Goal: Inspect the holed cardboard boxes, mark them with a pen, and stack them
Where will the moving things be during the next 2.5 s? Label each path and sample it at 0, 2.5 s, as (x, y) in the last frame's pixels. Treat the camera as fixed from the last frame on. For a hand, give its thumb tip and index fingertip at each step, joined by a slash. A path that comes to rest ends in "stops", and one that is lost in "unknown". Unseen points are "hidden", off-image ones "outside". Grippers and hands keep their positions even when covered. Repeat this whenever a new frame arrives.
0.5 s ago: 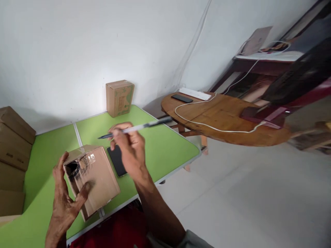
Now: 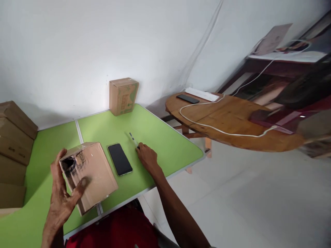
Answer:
plain cardboard box with hole: (90, 176) (75, 155)
smartphone with blue lock screen: (120, 159) (97, 204)
left hand: (84, 175)/(64, 152) (74, 176)/(61, 155)
right hand: (137, 149)/(136, 150) (101, 247)/(87, 196)

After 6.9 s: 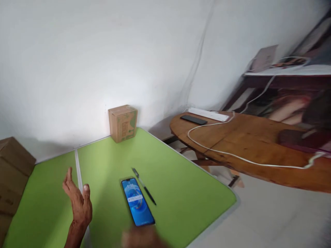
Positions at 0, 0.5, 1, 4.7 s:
green-printed cardboard box with hole: (123, 123) (122, 121) (100, 140) (77, 227)
left hand: (83, 182)/(70, 166) (112, 131)/(106, 127) (89, 152)/(90, 145) (19, 198)/(41, 207)

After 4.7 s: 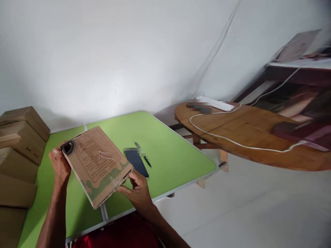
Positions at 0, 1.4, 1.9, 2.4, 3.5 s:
green-printed cardboard box with hole: (96, 165) hidden (112, 180) (112, 181) (98, 178)
black and clear pen: (143, 154) (143, 154) (167, 139) (138, 171) (145, 155)
right hand: (109, 182)/(122, 186) (142, 149)/(144, 144) (153, 139)/(151, 147) (107, 177)/(103, 173) (151, 162)/(149, 162)

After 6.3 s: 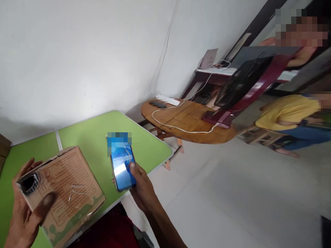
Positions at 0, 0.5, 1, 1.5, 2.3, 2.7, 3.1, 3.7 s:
green-printed cardboard box with hole: (63, 196) (66, 200) (73, 202) (83, 128) (102, 106) stops
black and clear pen: (123, 159) (123, 159) (123, 159) (123, 159) (123, 159) (123, 159) (121, 155) (112, 154)
smartphone with blue lock screen: (122, 164) (107, 170) stops
left hand: (54, 186)/(34, 161) (51, 195)/(36, 169) unknown
right hand: (127, 163)/(118, 167) (109, 170)/(112, 173) (94, 181)/(83, 197) (93, 145)/(96, 125) (107, 115)/(110, 108) (108, 121)/(111, 117) (122, 160)/(123, 159) (116, 160)/(114, 161)

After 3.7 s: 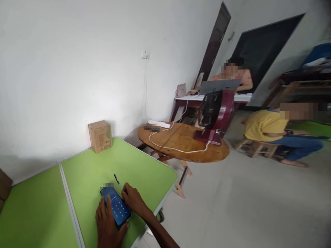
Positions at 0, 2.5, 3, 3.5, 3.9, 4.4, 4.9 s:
plain cardboard box with hole: hidden outside outside outside (53, 242) (65, 235) outside
black and clear pen: (120, 185) (114, 198) stops
smartphone with blue lock screen: (115, 205) (98, 207) stops
right hand: (125, 193)/(123, 194) outside outside (72, 227)/(63, 230) (74, 225)/(70, 232) outside/(78, 208) outside/(81, 233)

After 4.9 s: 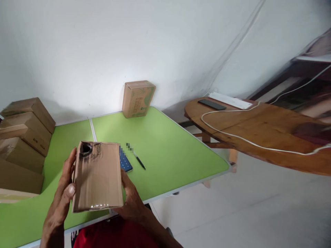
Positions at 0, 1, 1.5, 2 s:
plain cardboard box with hole: (98, 176) (98, 183) (105, 186) (106, 189)
black and clear pen: (136, 156) (136, 156) (136, 156) (138, 150)
right hand: (103, 206)/(107, 171) (82, 185)/(101, 158) (98, 172)/(108, 147) (139, 155)/(144, 159)

